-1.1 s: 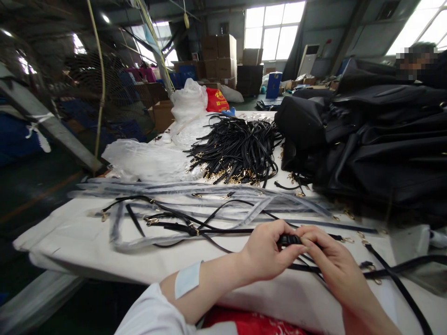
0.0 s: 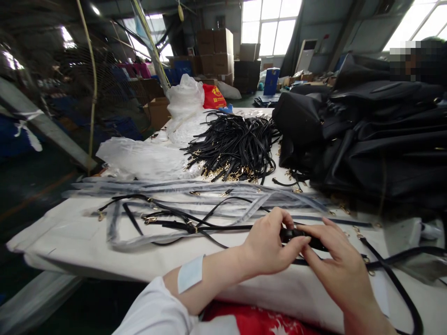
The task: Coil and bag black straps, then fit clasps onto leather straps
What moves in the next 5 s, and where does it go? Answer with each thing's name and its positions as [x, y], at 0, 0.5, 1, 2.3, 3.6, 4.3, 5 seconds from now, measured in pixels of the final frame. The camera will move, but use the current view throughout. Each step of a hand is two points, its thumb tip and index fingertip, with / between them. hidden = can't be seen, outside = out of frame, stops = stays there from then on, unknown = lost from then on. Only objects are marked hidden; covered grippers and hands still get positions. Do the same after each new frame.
black leather strap with gold clasps: [297, 235] [301, 247] [292, 236] [288, 242] stops
left hand: [308, 242]/[296, 226] [307, 244]/[287, 251] [270, 211]/[254, 224] [284, 260]/[279, 248] [291, 252]/[281, 237] [295, 257]/[283, 242] [299, 262]/[286, 247]
right hand: [301, 241]/[296, 231] [291, 247]/[289, 242] [308, 248]/[313, 244] [298, 244]/[290, 248] [294, 239]/[305, 261] [290, 240]/[303, 262] [290, 241]/[301, 264]

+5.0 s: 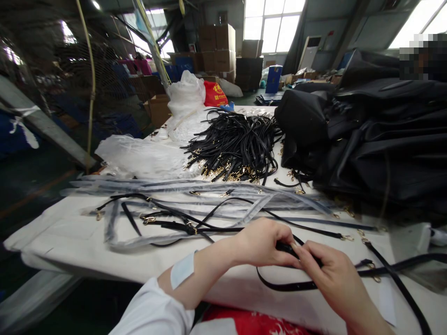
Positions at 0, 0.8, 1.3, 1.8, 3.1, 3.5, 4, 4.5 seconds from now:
black leather strap with gold clasps: [292, 248] [296, 252] [298, 249] [287, 238] [261, 240] stops
strap in clear plastic sleeve: [245, 217] [245, 217] [245, 217] [245, 217] [245, 217] [244, 217] [252, 220] [258, 225]
left hand: [304, 271]/[290, 253] [314, 280]/[300, 260] [304, 266]/[294, 250] [248, 218]/[240, 225] [222, 227]/[223, 216] [222, 225]/[223, 216] [224, 226]/[223, 216] [225, 225]/[224, 216]
right hand: [295, 247]/[306, 272] [301, 252]/[312, 277] [312, 251]/[319, 275] [331, 258]/[324, 251] [284, 228]/[288, 233] [270, 208]/[265, 208] [290, 215]/[285, 211] [294, 221]/[290, 214]

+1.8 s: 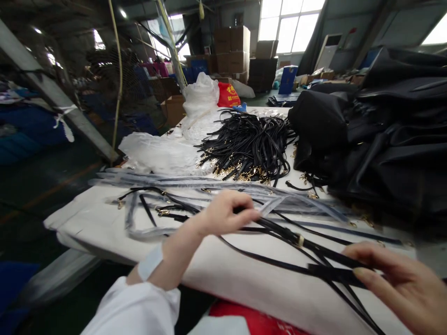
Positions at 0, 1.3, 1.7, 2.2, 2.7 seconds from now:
black leather strap with gold clasps: [299, 240] [269, 242] stops
strap in clear plastic sleeve: [261, 212] [261, 212] [255, 216] [262, 220] [267, 226]
left hand: [262, 215]/[252, 222] [232, 225]/[232, 214] [231, 223]/[233, 215] [234, 224]/[233, 214] [235, 223]/[233, 214]
right hand: [347, 264]/[339, 257] [295, 231]/[299, 236] [280, 210]/[275, 210] [301, 219]/[295, 215] [305, 225]/[301, 217]

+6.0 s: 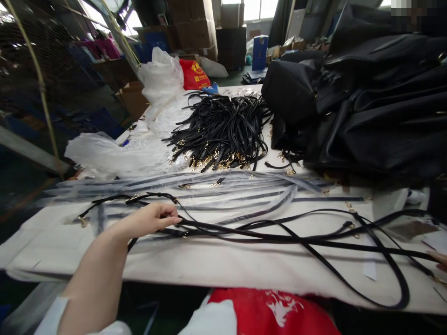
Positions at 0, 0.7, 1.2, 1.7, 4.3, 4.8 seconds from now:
black leather strap with gold clasps: [279, 239] [261, 230] [254, 218] [281, 197] [243, 204] [237, 215]
left hand: [184, 220]/[171, 225] [262, 234]/[258, 238] [242, 218]/[239, 220] [297, 177]/[291, 179] [208, 171]/[239, 183] [196, 167]/[228, 181]

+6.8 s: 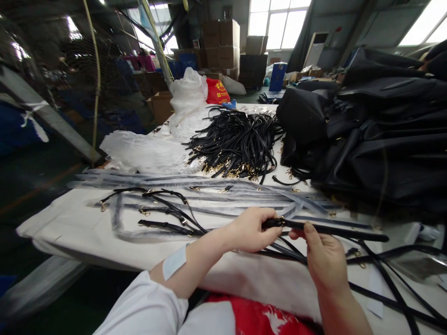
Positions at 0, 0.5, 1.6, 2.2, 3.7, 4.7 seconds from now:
black leather strap with gold clasps: [291, 224] [290, 225] [292, 227] [295, 229] [304, 227] [311, 235]
left hand: [282, 230]/[277, 235] [280, 225]/[275, 235] [285, 228]/[276, 236] [288, 228]/[282, 237] [299, 232]/[303, 213] [303, 240]/[310, 233]
right hand: [302, 224]/[292, 232] [298, 225]/[290, 228] [300, 226]/[294, 223] [296, 231]/[292, 228] [315, 231]/[314, 234] [314, 237]/[312, 240]

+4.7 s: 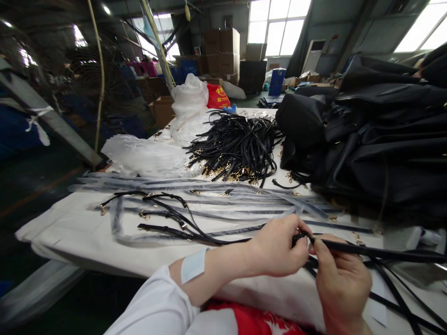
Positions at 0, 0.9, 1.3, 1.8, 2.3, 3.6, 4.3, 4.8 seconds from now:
black leather strap with gold clasps: [311, 240] [320, 243] [322, 242] [315, 243] [308, 241] [307, 245] [310, 251] [298, 242]
left hand: [303, 245]/[310, 238] [327, 250]/[322, 240] [317, 260]/[314, 232] [312, 252]/[311, 241] [313, 257]/[307, 242] [325, 262]/[312, 245] [300, 231]/[295, 252] [293, 210]/[300, 240]
right hand: [314, 242]/[312, 245] [327, 249]/[319, 249] [346, 251]/[352, 242] [343, 243]/[336, 256] [325, 239]/[321, 253] [323, 245]/[321, 248] [303, 251]/[304, 244] [293, 257]/[287, 232]

